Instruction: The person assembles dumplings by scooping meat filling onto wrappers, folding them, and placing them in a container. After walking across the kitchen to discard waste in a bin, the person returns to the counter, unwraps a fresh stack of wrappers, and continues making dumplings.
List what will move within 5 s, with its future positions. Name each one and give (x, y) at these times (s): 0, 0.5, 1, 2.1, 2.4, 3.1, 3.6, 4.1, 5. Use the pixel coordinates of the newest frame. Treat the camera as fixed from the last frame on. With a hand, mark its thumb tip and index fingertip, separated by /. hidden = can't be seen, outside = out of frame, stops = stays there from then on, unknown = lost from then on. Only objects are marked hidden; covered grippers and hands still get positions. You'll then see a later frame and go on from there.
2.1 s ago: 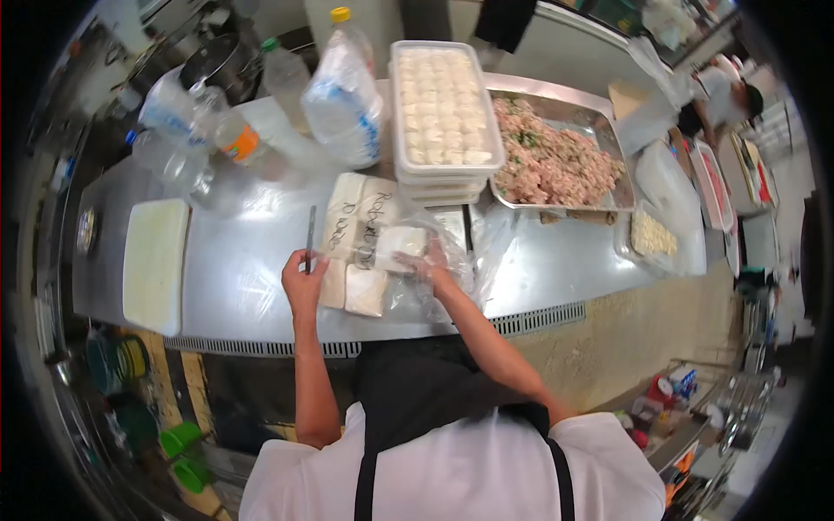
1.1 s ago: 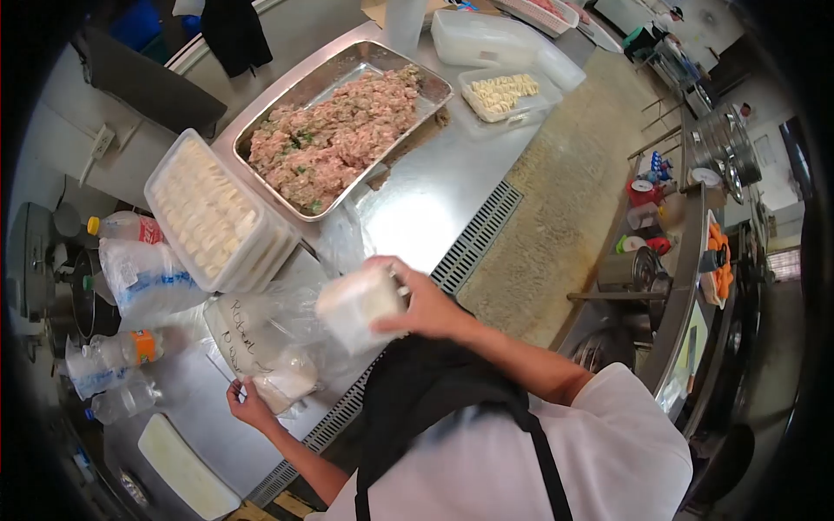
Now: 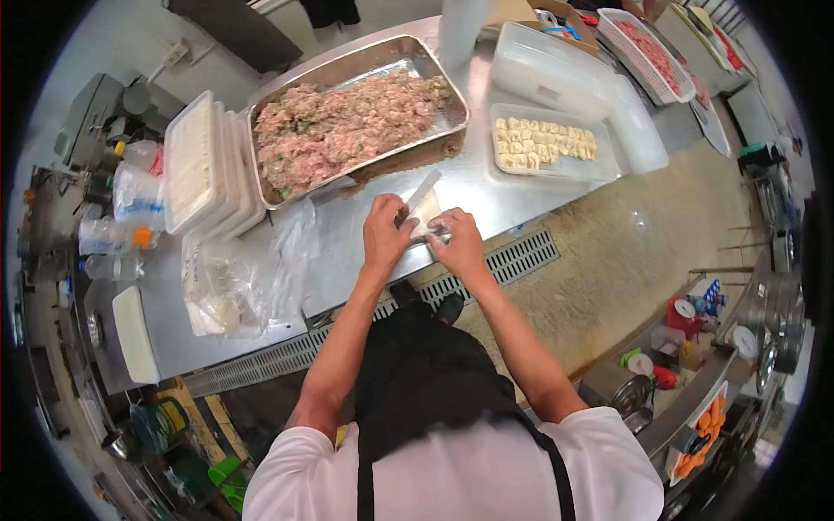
metal filling spatula: (418, 197) (381, 214) (354, 212) (415, 198) (387, 162) (368, 228) (367, 213) (363, 206) (442, 200)
small stack of dumpling wrappers: hidden hidden hidden hidden hidden hidden hidden (408, 206) (462, 234)
thin plastic wrapping sheet: (422, 221) (400, 227) (395, 221) (414, 224) (411, 246) (412, 236) (423, 221) stops
left hand: (411, 218)/(402, 210) (373, 246)/(378, 236) (361, 241)/(357, 230) (401, 211)/(399, 196) (378, 183)/(372, 178) (376, 239)/(367, 239) (376, 235)/(376, 223) (367, 221)/(368, 221) (456, 243)/(440, 216)
right hand: (432, 238)/(434, 227) (418, 224)/(419, 204) (412, 200)/(417, 191) (429, 232)/(428, 223) (446, 266)/(441, 256) (428, 200)/(432, 194) (422, 236)/(412, 198) (428, 227)/(402, 183) (488, 224)/(493, 206)

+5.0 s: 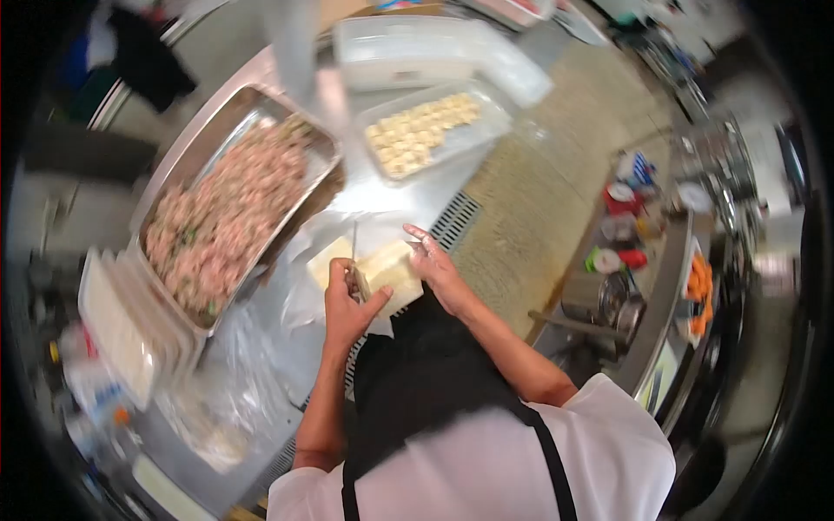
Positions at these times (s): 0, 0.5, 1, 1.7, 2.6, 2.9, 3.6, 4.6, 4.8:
metal filling spatula: (354, 253) (479, 290) (515, 310) (523, 318) (507, 305) (496, 300) (499, 308) (470, 275) (499, 313)
small stack of dumpling wrappers: (391, 275) (481, 316) (519, 328) (512, 343) (515, 324) (504, 323) (515, 325) (480, 305) (509, 335)
left hand: (390, 288)/(362, 268) (478, 334)/(477, 307) (521, 338)/(514, 317) (511, 353)/(520, 319) (514, 332)/(509, 304) (502, 330)/(498, 305) (511, 338)/(506, 302) (475, 311)/(471, 298) (500, 334)/(497, 316)
right hand: (410, 254)/(405, 228) (517, 280)/(479, 276) (560, 313)/(522, 298) (504, 363)/(517, 316) (555, 319)/(519, 300) (551, 321)/(514, 302) (527, 324)/(522, 310) (547, 312)/(503, 299) (542, 311)/(503, 303)

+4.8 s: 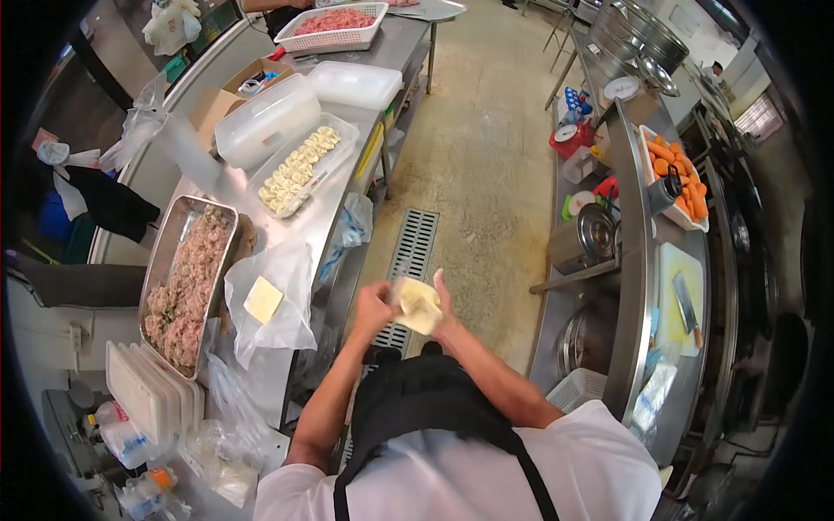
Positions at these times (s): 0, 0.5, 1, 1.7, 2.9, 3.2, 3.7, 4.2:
metal filling spatula: (394, 287) (398, 293) (345, 272) (375, 287) (212, 301) (214, 295) (216, 319) (236, 298)
stack of dumpling wrappers: (263, 300) (263, 300) (263, 300) (263, 300) hidden hidden (254, 299) (254, 273)
small stack of dumpling wrappers: (417, 305) (421, 317) (380, 292) (386, 311) (232, 306) (233, 320) (254, 298) hidden
thin plastic wrapping sheet: (268, 301) (268, 301) (268, 301) (268, 301) (268, 301) (268, 301) (268, 301) (262, 283)
left hand: (403, 306)/(395, 291) (410, 321)/(402, 307) (376, 296)/(366, 289) (382, 315)/(384, 295) (235, 310)/(209, 296) (230, 324)/(218, 286) (234, 323)/(226, 325) (250, 296)/(245, 303)

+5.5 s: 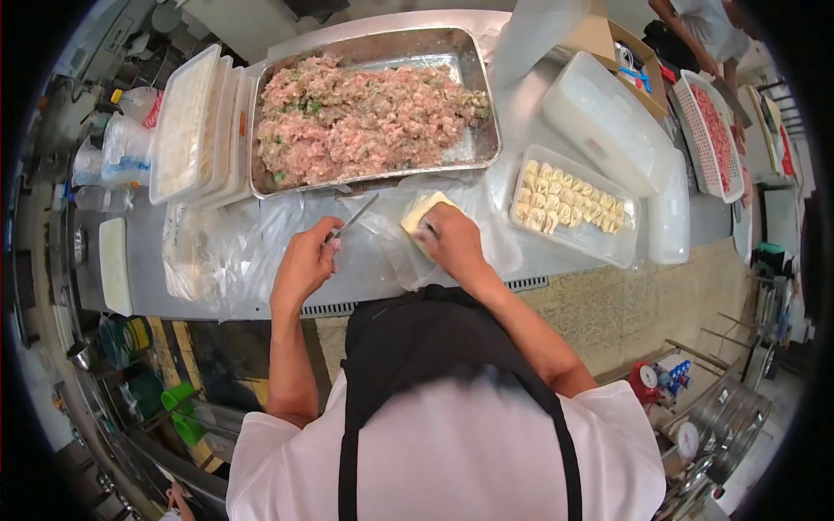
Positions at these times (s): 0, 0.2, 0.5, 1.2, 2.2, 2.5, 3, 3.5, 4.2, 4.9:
metal filling spatula: (353, 218) (370, 213) (402, 199) hidden (448, 181) (413, 168) (413, 157) (461, 177) (471, 182) (453, 171)
dumpling wrapper: hidden hidden (431, 218) (506, 202) (494, 177) (510, 180) (505, 184) (488, 166) (504, 166) (621, 234)
left hand: (337, 243)/(342, 231) (345, 234)/(352, 222) (401, 231)/(392, 210) (381, 156)/(393, 152) (403, 207)/(423, 188) (370, 190)/(393, 176) (375, 160)/(395, 151) (414, 192)/(434, 181) (437, 203)/(453, 188) (406, 205)/(420, 185)
right hand: (420, 233)/(430, 227) (421, 230)/(428, 227) (432, 222)/(437, 217) (547, 195)/(510, 177) (515, 169)/(492, 153) (533, 174)/(511, 157) (527, 176)/(509, 159) (508, 160)/(483, 142) (530, 178)/(509, 151) (615, 210)/(599, 215)

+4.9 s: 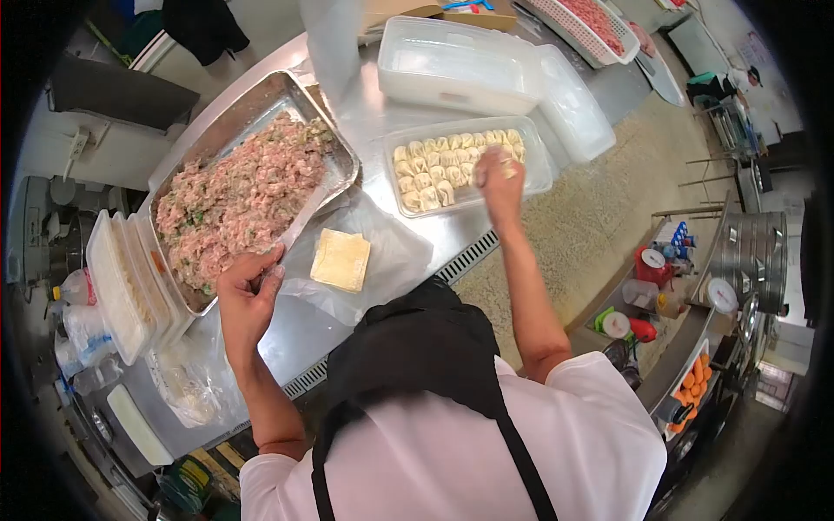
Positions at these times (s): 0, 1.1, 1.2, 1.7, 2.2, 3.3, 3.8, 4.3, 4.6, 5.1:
metal filling spatula: (302, 219) (291, 234) (273, 245) (246, 271) (272, 236) (297, 222) (327, 221) (325, 252) (283, 226) (287, 227)
dumpling wrapper: (507, 167) (488, 160) (476, 164) hidden hidden hidden hidden hidden hidden hidden
dumpling wrapper: hidden hidden hidden (323, 259) (358, 231) (351, 202) (351, 186) (360, 212) (479, 157) (505, 156)
left hand: (281, 272)/(281, 249) (278, 278)/(272, 253) (269, 281)/(259, 258) (249, 292)/(244, 271) (249, 251)/(256, 241) (277, 248)/(283, 230) (315, 252)/(318, 236) (303, 278)/(311, 256) (266, 276)/(264, 250) (269, 278)/(266, 253)
right hand: (486, 148)/(475, 163) (489, 166)/(487, 148) (473, 169)/(471, 151) (327, 273)/(326, 263) (369, 205)/(358, 212) (367, 178)/(342, 175) (363, 166)/(338, 164) (351, 222)/(352, 203) (463, 153)/(461, 163) (490, 171)/(499, 153)

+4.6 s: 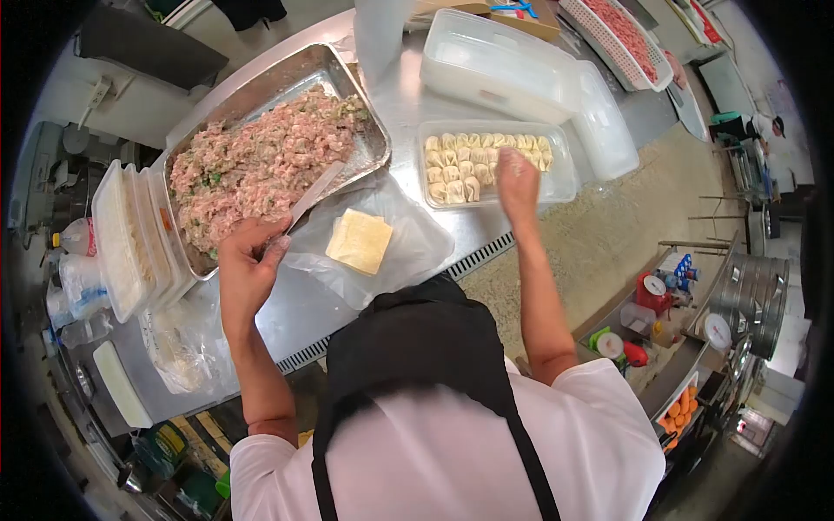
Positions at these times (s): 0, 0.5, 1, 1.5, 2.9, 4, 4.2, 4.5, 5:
metal filling spatula: (311, 197) (315, 198) (286, 211) (262, 226) (293, 207) (268, 226) (272, 221) (321, 209) (348, 202)
dumpling wrapper: (513, 159) (534, 162) hidden hidden hidden hidden hidden hidden hidden
dumpling wrapper: hidden hidden hidden (340, 239) (382, 195) (393, 177) (393, 180) (365, 186) (370, 170)
left hand: (285, 245)/(287, 218) (287, 248)/(288, 222) (273, 251)/(269, 228) (248, 258)/(248, 241) (264, 227)/(279, 212) (243, 242)/(249, 233) (245, 237)/(250, 225) (301, 238)/(309, 219) (322, 238)/(328, 223)
right hand: (499, 152)/(494, 162) (519, 174)/(530, 158) (489, 172)/(498, 158) (345, 250)/(349, 246) (400, 170)/(376, 164) (412, 154)/(386, 149) (410, 157)/(384, 153) (389, 162)/(357, 158) (390, 158)/(362, 148)

